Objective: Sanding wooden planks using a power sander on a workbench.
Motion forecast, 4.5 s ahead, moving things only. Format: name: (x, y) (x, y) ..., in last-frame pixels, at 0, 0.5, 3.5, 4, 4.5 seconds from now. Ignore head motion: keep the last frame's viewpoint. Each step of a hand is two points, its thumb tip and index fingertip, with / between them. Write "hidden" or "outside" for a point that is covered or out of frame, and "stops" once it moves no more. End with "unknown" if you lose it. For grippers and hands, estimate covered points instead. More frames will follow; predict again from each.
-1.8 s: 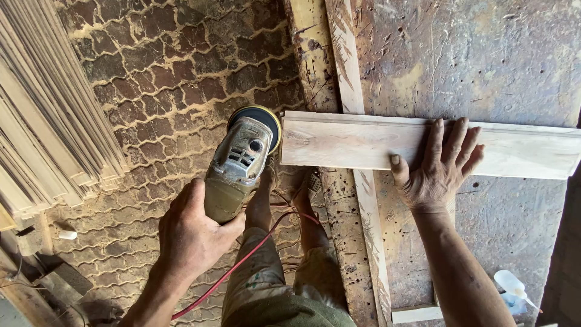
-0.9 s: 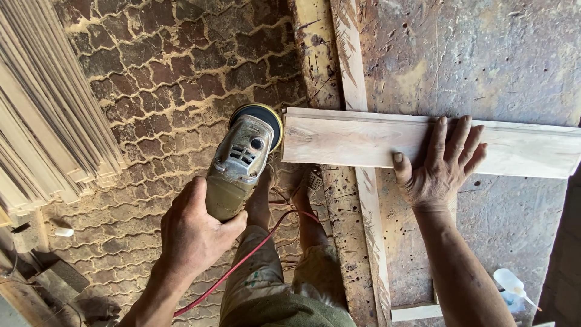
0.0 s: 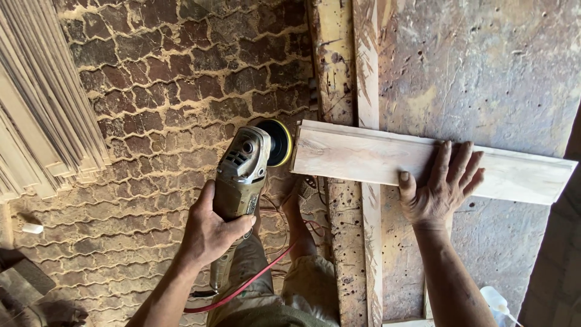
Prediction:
power sander with yellow disc: (241, 182) (248, 178) hidden (194, 68) (403, 110)
pale pinkish wooden plank: hidden hidden (417, 318) (383, 174) (387, 202)
right hand: (400, 172)/(449, 142) (401, 175)/(452, 144) outside (378, 236)/(417, 219) (390, 291)/(419, 281)

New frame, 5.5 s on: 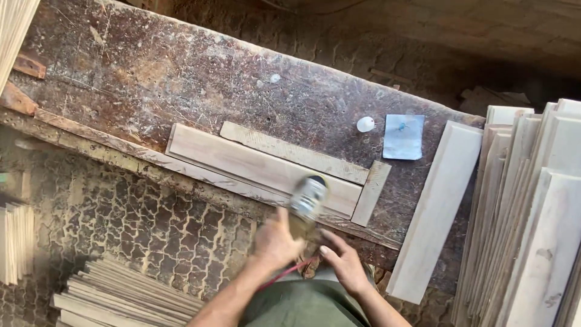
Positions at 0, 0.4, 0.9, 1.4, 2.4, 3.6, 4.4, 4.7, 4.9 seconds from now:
power sander with yellow disc: (304, 209) (254, 199) (244, 196) (312, 211) (291, 205) (278, 211) (162, 189) (250, 210) (311, 227)
left hand: (295, 235)/(280, 217) (258, 226)/(240, 207) (257, 227)/(234, 208) (300, 240)/(291, 218) (288, 241)/(271, 212) (276, 245)/(260, 218) (177, 214)/(159, 197) (247, 244)/(232, 218) (298, 257)/(288, 231)
right hand: (324, 247)/(321, 231) (314, 230)/(311, 224) (266, 235)/(266, 220) (341, 252)/(342, 236) (365, 193)/(366, 191) (350, 191)/(356, 190) (355, 183)/(365, 183) (348, 183)/(356, 183) (349, 180)/(352, 180)

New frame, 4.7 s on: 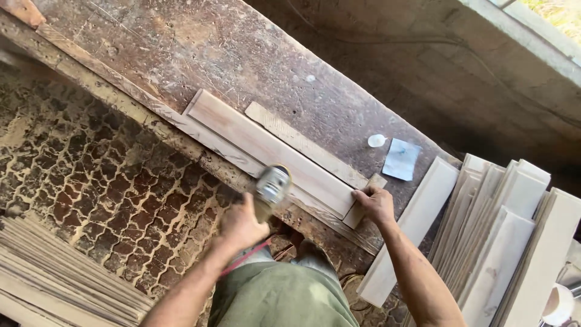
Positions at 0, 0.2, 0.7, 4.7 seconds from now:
power sander with yellow disc: (269, 194) (319, 225) (181, 130) (191, 174)
whitish wooden plank: (410, 227) (410, 227) (410, 227) (465, 187)
left hand: (260, 225)/(247, 198) (300, 249)/(295, 224) (195, 160)/(166, 138) (195, 202)/(188, 188)
right hand: (353, 196)/(358, 197) (357, 192)/(358, 193) (364, 236)/(362, 235) (411, 257)/(412, 256)

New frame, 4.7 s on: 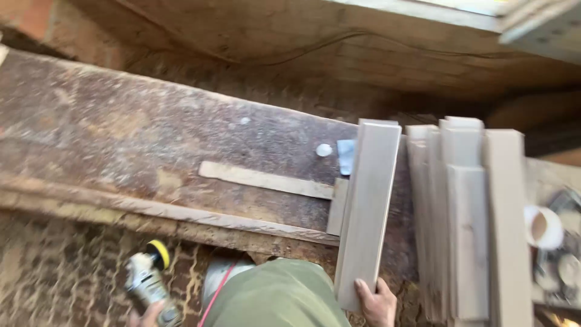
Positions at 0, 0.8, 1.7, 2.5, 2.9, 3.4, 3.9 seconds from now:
power sander with yellow disc: (150, 286) (137, 282) (284, 240) (203, 228) (303, 248) (157, 239) (301, 256)
whitish wooden plank: (368, 213) (247, 216) (233, 221) stops
left hand: (161, 311)/(152, 299) (151, 306)/(139, 297) (280, 272)/(263, 246) (213, 258)/(189, 240) (295, 279)/(281, 255) (177, 266)/(151, 253) (289, 288)/(276, 262)
right hand: (359, 284)/(363, 280) (298, 229)/(309, 200) (335, 248)/(345, 233) (335, 227)/(337, 222) (334, 223)/(338, 213) (322, 220)/(325, 217) (321, 220)/(326, 216)

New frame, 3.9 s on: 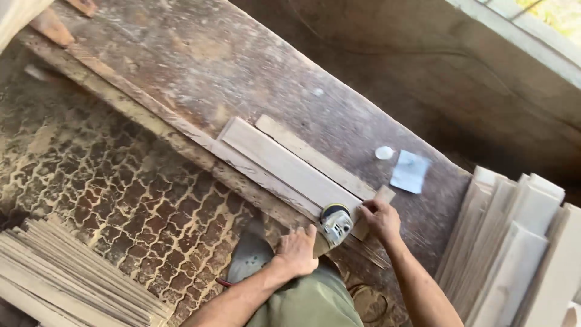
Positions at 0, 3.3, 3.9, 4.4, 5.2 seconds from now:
power sander with yellow disc: (330, 231) hidden hidden (167, 199) (240, 163)
short wooden plank with dark knots: (512, 277) (512, 277) (523, 283) (496, 263) (339, 171)
right hand: (361, 207)/(365, 205) (233, 163)/(238, 165) (448, 288)/(497, 310) (435, 307)/(491, 293) (367, 208)/(373, 182)

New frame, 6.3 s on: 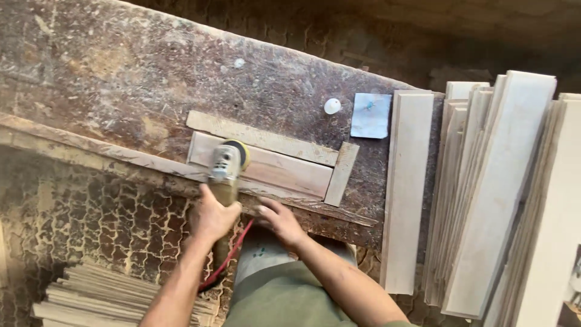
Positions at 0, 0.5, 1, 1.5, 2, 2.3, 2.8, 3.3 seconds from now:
power sander with yellow disc: (224, 174) (267, 185) (230, 182) (181, 189) (226, 194) (179, 193) (300, 222) (179, 179)
left hand: (238, 206)/(213, 191) (259, 221)/(251, 193) (230, 221)/(217, 197) (199, 216)/(180, 205) (230, 225)/(210, 208) (197, 222)/(175, 210) (293, 257)/(276, 230) (200, 209)/(177, 193)
right hand: (260, 208)/(260, 199) (257, 202)/(258, 196) (215, 207)/(221, 201) (321, 218)/(323, 209) (327, 205)/(328, 199) (324, 195)/(324, 189) (341, 169)/(343, 165) (347, 174)/(350, 168)

